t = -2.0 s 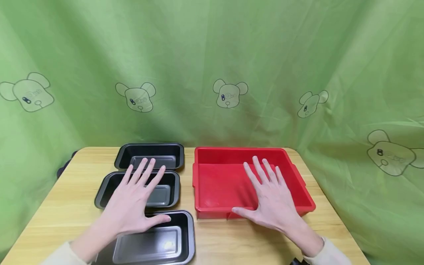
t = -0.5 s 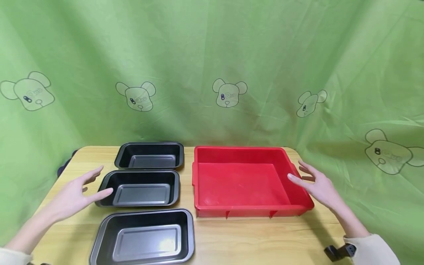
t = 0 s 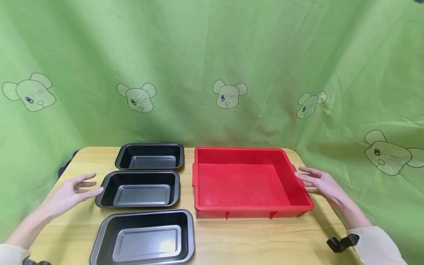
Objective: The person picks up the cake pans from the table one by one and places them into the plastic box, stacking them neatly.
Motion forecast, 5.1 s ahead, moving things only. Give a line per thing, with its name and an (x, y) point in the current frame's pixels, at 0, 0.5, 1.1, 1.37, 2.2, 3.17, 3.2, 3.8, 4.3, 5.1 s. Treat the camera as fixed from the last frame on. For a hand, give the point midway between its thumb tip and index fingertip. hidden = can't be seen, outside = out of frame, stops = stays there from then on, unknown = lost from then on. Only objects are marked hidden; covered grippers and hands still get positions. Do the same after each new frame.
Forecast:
black metal loaf pan: (138, 189) (138, 189) (138, 189) (138, 189) (139, 189) (138, 188) (138, 187) (140, 179) (151, 171) (178, 163)
left hand: (110, 180) (111, 183) (116, 184) (117, 184) (121, 188) (118, 184) (118, 184) (118, 177) (128, 169) (155, 162)

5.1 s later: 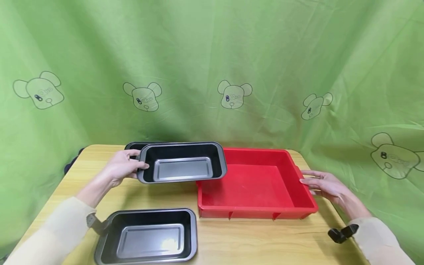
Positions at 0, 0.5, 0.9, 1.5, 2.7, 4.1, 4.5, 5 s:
black metal loaf pan: (182, 163) (202, 162) (214, 163) (235, 166) (256, 175) (258, 183) stops
left hand: (160, 161) (178, 160) (191, 160) (211, 161) (233, 168) (236, 176) (234, 171) (215, 167)

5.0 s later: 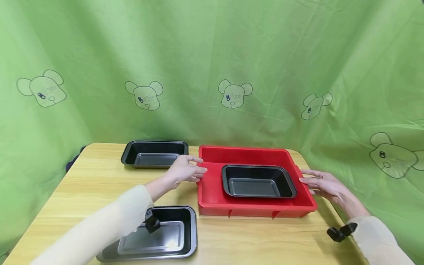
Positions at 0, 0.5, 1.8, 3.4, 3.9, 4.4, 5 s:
black metal loaf pan: (148, 233) (148, 233) (148, 233) (148, 232) (145, 230) (151, 215) (159, 197)
left hand: (215, 165) (180, 167) (125, 204) (131, 218) (128, 212) unknown

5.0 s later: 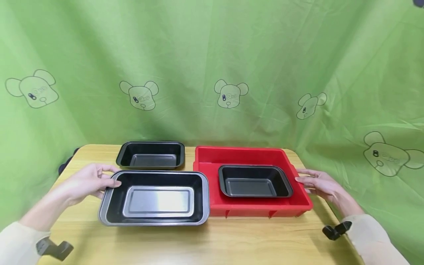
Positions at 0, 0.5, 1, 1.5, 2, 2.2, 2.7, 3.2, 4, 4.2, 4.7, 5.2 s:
black metal loaf pan: (155, 198) (175, 188) (192, 181) (209, 177) (224, 174) (232, 174) (245, 172) (252, 171) (257, 176) stops
left hand: (136, 180) (153, 171) (170, 166) (186, 163) (201, 160) (208, 158) (223, 157) (229, 158) (237, 162) stops

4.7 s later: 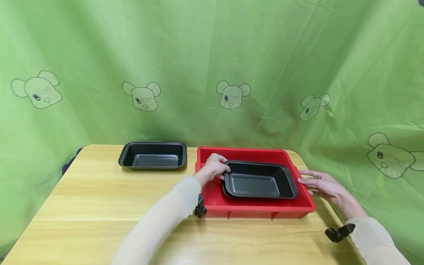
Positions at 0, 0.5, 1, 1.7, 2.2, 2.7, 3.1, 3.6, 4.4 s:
left hand: (240, 166) (240, 165) (237, 165) (229, 155) (213, 147) (189, 141) (164, 139) (138, 142) (131, 152)

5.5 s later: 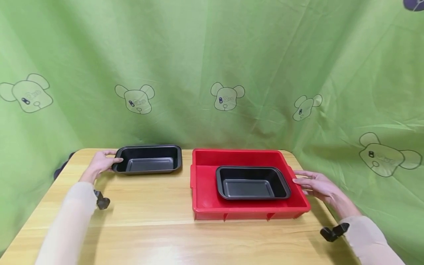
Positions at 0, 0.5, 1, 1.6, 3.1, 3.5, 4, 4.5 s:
black metal loaf pan: (148, 160) (147, 161) (147, 162) (146, 163) (150, 157) (157, 154) (170, 153) (185, 153)
left hand: (133, 155) (130, 159) (129, 161) (128, 163) (127, 158) (133, 154) (147, 152) (160, 151)

